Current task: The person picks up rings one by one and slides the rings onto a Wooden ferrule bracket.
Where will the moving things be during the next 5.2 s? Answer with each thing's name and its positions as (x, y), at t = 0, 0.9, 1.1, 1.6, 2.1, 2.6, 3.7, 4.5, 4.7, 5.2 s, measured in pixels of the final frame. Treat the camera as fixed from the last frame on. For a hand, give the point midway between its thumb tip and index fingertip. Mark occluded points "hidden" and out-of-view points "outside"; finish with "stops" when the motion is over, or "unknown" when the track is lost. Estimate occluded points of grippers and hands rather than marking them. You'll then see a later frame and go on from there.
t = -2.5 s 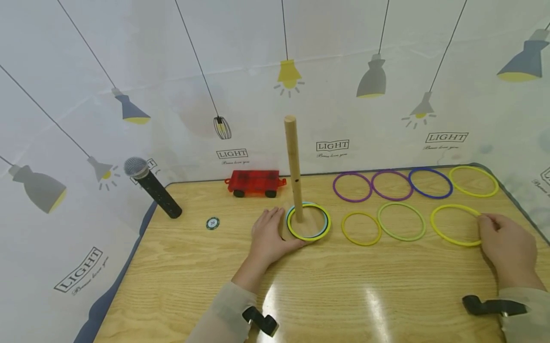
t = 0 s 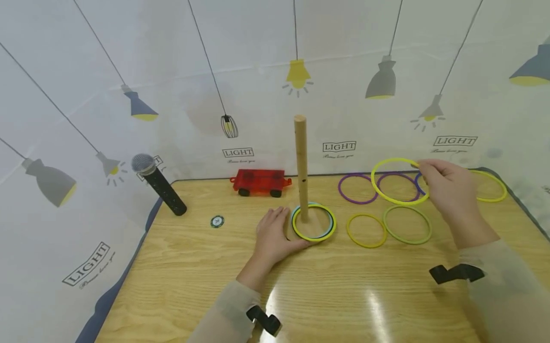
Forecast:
large bright yellow ring: (400, 182) (376, 159) (372, 152) (352, 140) (330, 135) (319, 137) (319, 190) (318, 214) (318, 218) (316, 224)
right hand: (413, 163) (381, 139) (377, 131) (357, 117) (337, 111) (328, 117) (326, 172) (325, 195) (325, 200) (325, 208)

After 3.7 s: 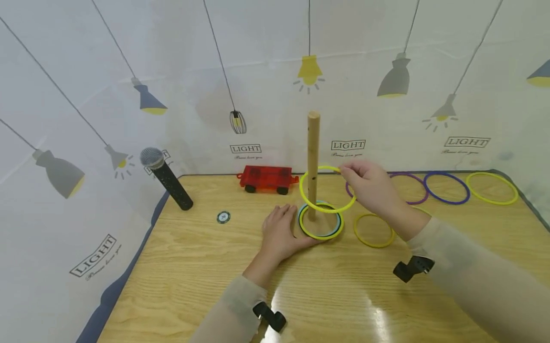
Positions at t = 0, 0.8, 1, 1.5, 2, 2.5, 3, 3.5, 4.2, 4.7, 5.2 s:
large bright yellow ring: (327, 189) (325, 212) (325, 217) (323, 223) stops
light green ring: (415, 225) (415, 225) (415, 225) (415, 225) (415, 225) (415, 225) (422, 228) (436, 241) (436, 234) (442, 231) (441, 229)
right hand: (336, 171) (333, 194) (333, 199) (333, 207) (344, 208) (396, 210) (439, 224) (450, 231) (459, 226) (456, 214) (451, 212)

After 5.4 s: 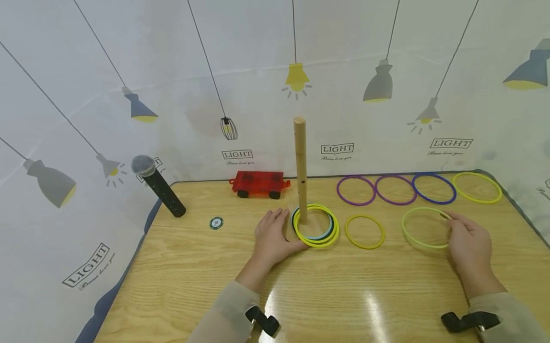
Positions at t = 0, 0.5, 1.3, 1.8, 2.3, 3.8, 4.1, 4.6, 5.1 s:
light green ring: (428, 228) (425, 219) (395, 182) (374, 154) (351, 134) (319, 164) (320, 173) (319, 190) (317, 204)
right hand: (439, 212) (436, 206) (406, 176) (385, 151) (355, 122) (326, 150) (325, 156) (323, 170) (321, 187)

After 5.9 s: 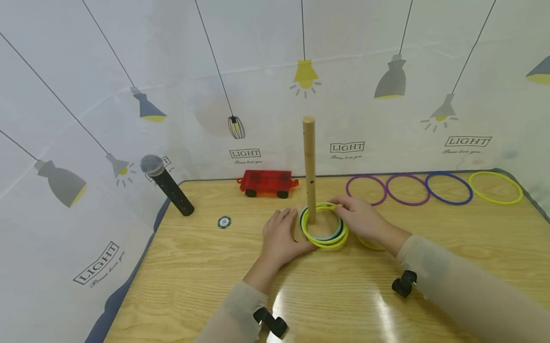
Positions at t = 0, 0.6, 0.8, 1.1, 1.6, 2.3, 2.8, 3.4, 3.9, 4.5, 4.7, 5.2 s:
small golden yellow ring: (375, 233) (375, 233) (375, 233) (375, 233) (376, 233) (395, 245) (396, 244) (394, 227) (401, 223) (403, 223) (404, 222) (392, 224)
right hand: (328, 203) (334, 210) (345, 209) (365, 211) (389, 223) (399, 233) (400, 230) (402, 216) (409, 209) (409, 210) (410, 210) (396, 210)

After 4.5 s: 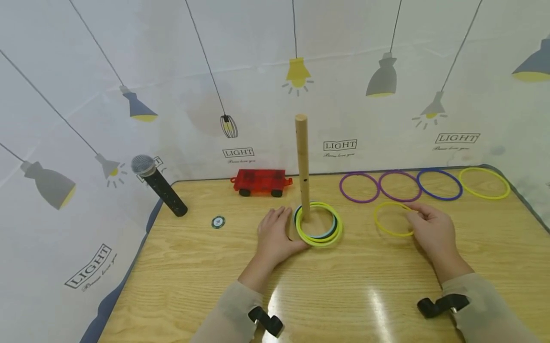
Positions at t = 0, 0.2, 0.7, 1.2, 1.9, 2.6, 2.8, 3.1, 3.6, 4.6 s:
small golden yellow ring: (395, 219) (396, 218) (384, 220) (379, 212) (377, 178) (349, 130) (342, 126) (336, 122) (321, 127) (312, 185)
right hand: (401, 206) (402, 207) (389, 207) (385, 195) (382, 162) (358, 116) (351, 112) (346, 108) (330, 115) (319, 170)

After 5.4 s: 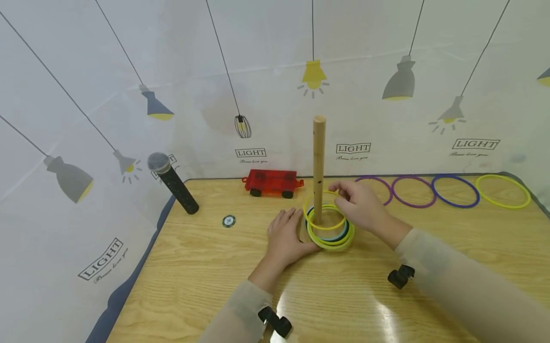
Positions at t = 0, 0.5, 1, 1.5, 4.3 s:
small golden yellow ring: (326, 210) (328, 218) (329, 221) stops
right hand: (331, 194) (333, 207) (336, 213) (371, 204) unknown

